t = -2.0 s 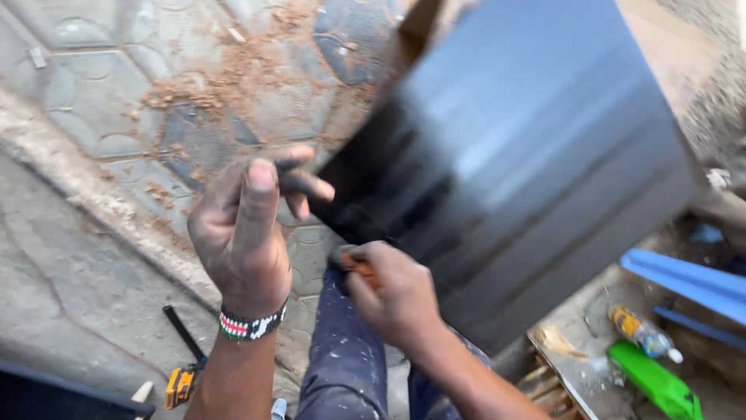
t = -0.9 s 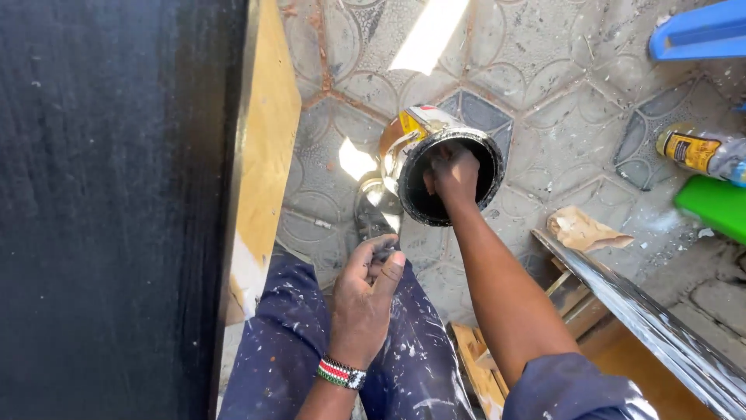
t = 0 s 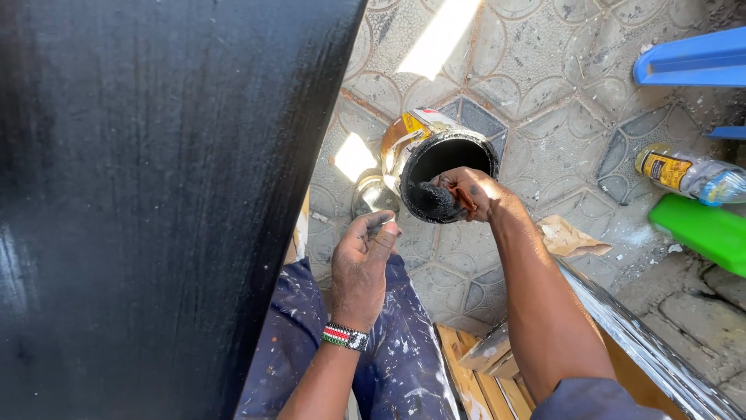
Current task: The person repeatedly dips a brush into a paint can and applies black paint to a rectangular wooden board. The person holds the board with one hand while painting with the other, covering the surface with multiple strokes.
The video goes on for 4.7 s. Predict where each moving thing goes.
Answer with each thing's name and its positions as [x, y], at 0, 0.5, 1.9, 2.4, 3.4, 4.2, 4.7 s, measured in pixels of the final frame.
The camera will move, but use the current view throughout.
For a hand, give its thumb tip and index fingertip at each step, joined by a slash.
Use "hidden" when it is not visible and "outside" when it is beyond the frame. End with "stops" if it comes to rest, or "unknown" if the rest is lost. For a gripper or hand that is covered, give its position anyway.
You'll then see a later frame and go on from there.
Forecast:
paint-soaked orange sponge applicator: [441, 198] [444, 197] [251, 107] outside outside [170, 410] [436, 199]
left hand: [388, 223]/[392, 214] [381, 230]/[389, 222] outside outside unknown
right hand: [440, 199]/[434, 199] [445, 192]/[446, 201] [340, 69]/outside outside outside [203, 405]/[217, 419] [443, 211]/[436, 207]

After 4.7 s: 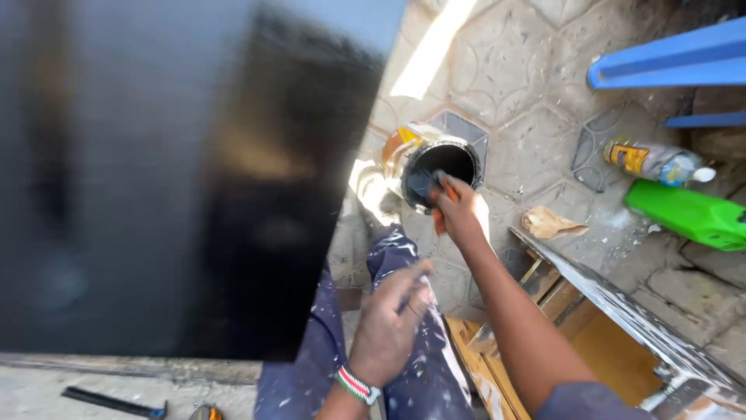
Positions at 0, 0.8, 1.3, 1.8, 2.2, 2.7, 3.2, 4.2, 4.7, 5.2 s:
paint-soaked orange sponge applicator: [432, 187] [430, 177] [429, 191] [439, 194] [509, 164] outside outside [303, 123] [163, 342] [196, 254]
left hand: [425, 290]/[428, 264] [421, 230]/[412, 215] [407, 219]/[403, 210] [408, 223]/[406, 213] [389, 381]/[412, 350] outside outside outside outside outside
right hand: [440, 196]/[433, 193] [432, 166]/[424, 164] [432, 196]/[424, 191] [436, 185]/[440, 190] [521, 163]/[489, 123] outside outside [330, 85]/[337, 98] [182, 376]/[163, 366] [215, 214]/[224, 219]

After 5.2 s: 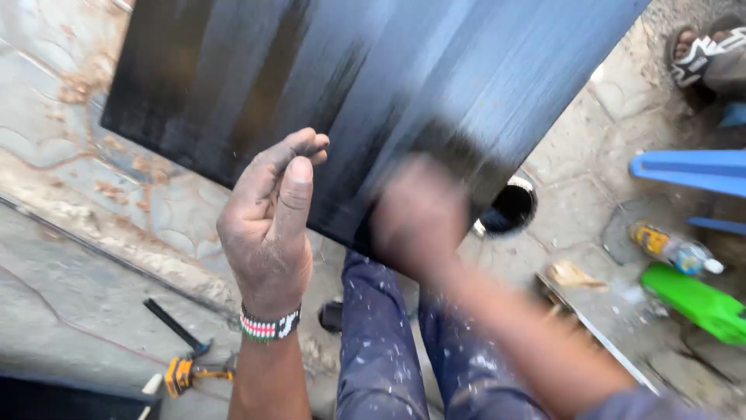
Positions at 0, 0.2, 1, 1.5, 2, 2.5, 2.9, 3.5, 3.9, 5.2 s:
paint-soaked orange sponge applicator: [382, 212] [332, 331] [490, 218] [482, 231] [490, 237] [516, 248] [545, 184] [382, 189] [470, 74] [302, 243]
left hand: [301, 168]/[312, 143] [391, 222]/[409, 201] [494, 256]/[480, 239] [482, 238]/[470, 227] [476, 234]/[466, 224] [486, 254]/[481, 246] [462, 255]/[468, 244] [256, 147]/[277, 134] [224, 140]/[244, 126] [161, 115]/[188, 99]
right hand: [409, 189]/[405, 195] [336, 336]/[339, 332] [492, 213]/[489, 216] [488, 228]/[484, 223] [496, 228]/[486, 235] [518, 245]/[509, 243] [554, 177]/[541, 163] [410, 181]/[408, 192] [483, 105]/[481, 100] [314, 250]/[301, 245]

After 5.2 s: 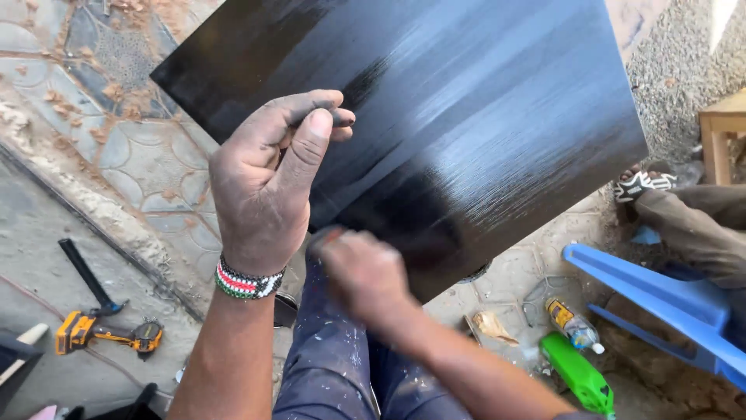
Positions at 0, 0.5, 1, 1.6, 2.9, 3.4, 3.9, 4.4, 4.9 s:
paint-soaked orange sponge applicator: [328, 244] [348, 207] [471, 307] [451, 255] [444, 269] [462, 278] [520, 206] [433, 158] [474, 118]
left hand: [318, 117]/[337, 105] [312, 136]/[327, 118] [522, 366]/[521, 361] [464, 286]/[453, 277] [452, 267]/[446, 262] [461, 288]/[457, 283] [447, 268]/[448, 276] [266, 145]/[286, 143] [267, 105]/[293, 106]
right hand: [338, 253]/[326, 245] [361, 214]/[381, 197] [474, 305]/[468, 300] [456, 246]/[450, 248] [448, 262]/[444, 263] [465, 268]/[467, 276] [544, 202]/[534, 185] [458, 158]/[446, 148] [475, 133]/[474, 130]

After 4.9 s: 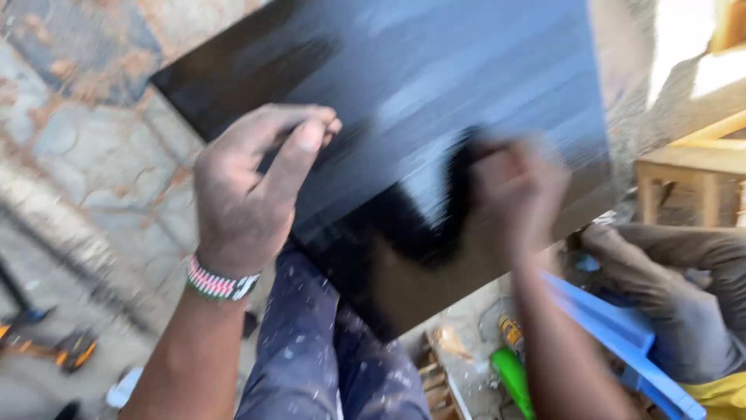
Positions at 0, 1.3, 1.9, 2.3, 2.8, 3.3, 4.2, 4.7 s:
paint-soaked orange sponge applicator: [480, 157] [288, 243] [407, 308] [455, 334] [418, 281] [415, 285] [408, 297] [457, 315]
left hand: [311, 132]/[331, 134] [247, 66]/[274, 63] [314, 120]/[342, 115] [513, 415]/[507, 407] [431, 310]/[420, 297] [426, 304]/[417, 296] [420, 296]/[413, 290] [446, 331]/[440, 327]
right hand: [480, 171]/[479, 169] [306, 255]/[295, 250] [225, 300]/[236, 293] [461, 334]/[455, 337] [420, 275]/[419, 280] [418, 280]/[419, 283] [411, 288]/[409, 293] [465, 318]/[452, 313]

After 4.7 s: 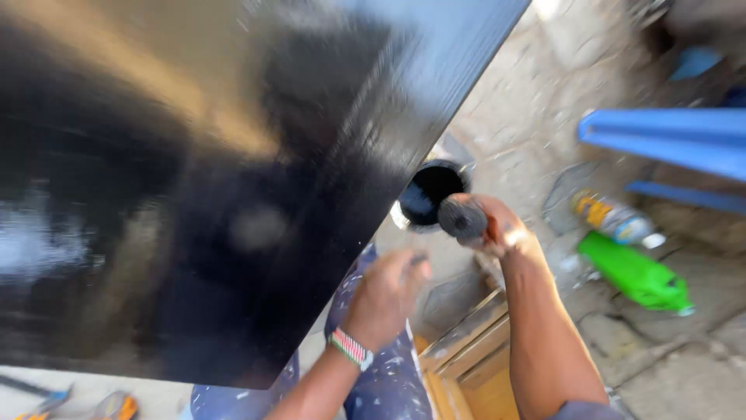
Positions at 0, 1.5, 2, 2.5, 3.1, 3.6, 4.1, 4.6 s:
paint-soaked orange sponge applicator: [464, 219] outside hidden hidden hidden [103, 383] [418, 198] [412, 192]
right hand: [473, 221]/[461, 218] outside unknown

